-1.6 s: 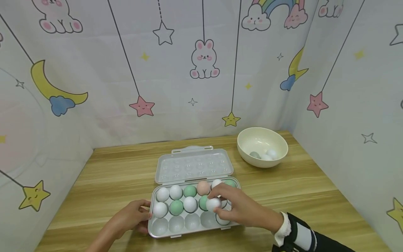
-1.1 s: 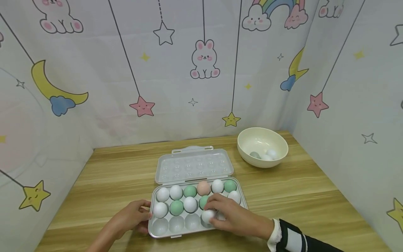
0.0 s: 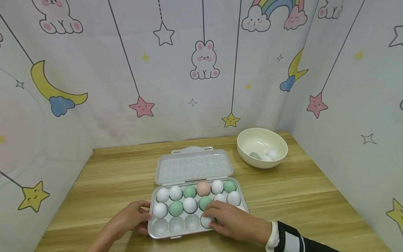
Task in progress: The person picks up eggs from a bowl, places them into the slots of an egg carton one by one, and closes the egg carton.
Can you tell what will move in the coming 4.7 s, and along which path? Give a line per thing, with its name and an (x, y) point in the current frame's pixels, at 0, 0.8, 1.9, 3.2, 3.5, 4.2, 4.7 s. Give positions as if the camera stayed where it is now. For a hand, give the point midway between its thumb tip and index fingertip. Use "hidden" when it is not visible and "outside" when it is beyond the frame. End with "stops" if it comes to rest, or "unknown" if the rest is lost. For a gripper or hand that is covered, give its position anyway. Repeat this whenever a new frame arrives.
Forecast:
white egg: (271, 154) (271, 154) hidden (268, 152) (268, 152) (269, 150) (269, 140)
right hand: (203, 219) (213, 197) (250, 142) (262, 149) unknown

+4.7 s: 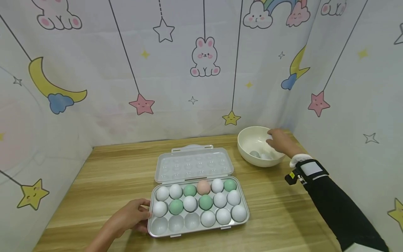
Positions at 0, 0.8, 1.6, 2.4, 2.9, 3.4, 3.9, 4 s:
white egg: (269, 139) (261, 128) (227, 151) (199, 196) (192, 218) (191, 222) stops
right hand: (263, 137) (253, 127) (222, 152) (194, 196) (187, 217) (186, 221) stops

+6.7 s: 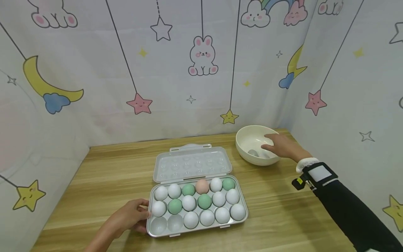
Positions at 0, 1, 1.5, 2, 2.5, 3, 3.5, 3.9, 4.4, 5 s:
white egg: (264, 154) (264, 153) (264, 153) (266, 145) (269, 136) (263, 128) (239, 137) (213, 164) (185, 202) (174, 221)

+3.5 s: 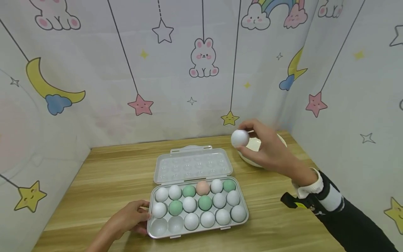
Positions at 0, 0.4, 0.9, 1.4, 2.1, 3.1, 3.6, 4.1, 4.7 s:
white egg: (240, 139) (214, 165) (186, 203) (175, 223) stops
right hand: (234, 140) (209, 166) (181, 202) (171, 220) (171, 224) (178, 202) (201, 161) (235, 131) (249, 134)

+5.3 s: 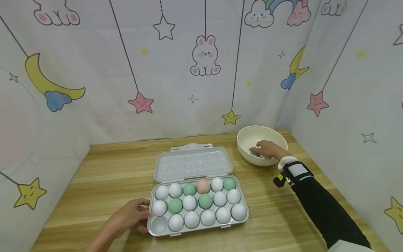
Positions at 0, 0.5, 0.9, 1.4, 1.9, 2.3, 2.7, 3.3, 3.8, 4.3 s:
grey egg: (255, 153) (256, 150) (257, 147) (259, 144) (258, 130) (251, 125) (236, 126) (212, 154) (186, 186) (163, 216)

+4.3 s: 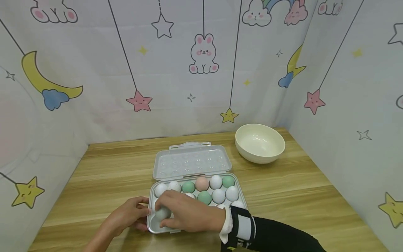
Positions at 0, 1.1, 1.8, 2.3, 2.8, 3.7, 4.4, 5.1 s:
grey egg: (162, 213) (157, 224) stops
left hand: (149, 205) (149, 205) (149, 205) (149, 205) (144, 189) (151, 156) (153, 152) (155, 145)
right hand: (156, 215) (151, 226) (151, 224) (155, 214) (181, 181) (216, 148) (219, 148) (221, 142)

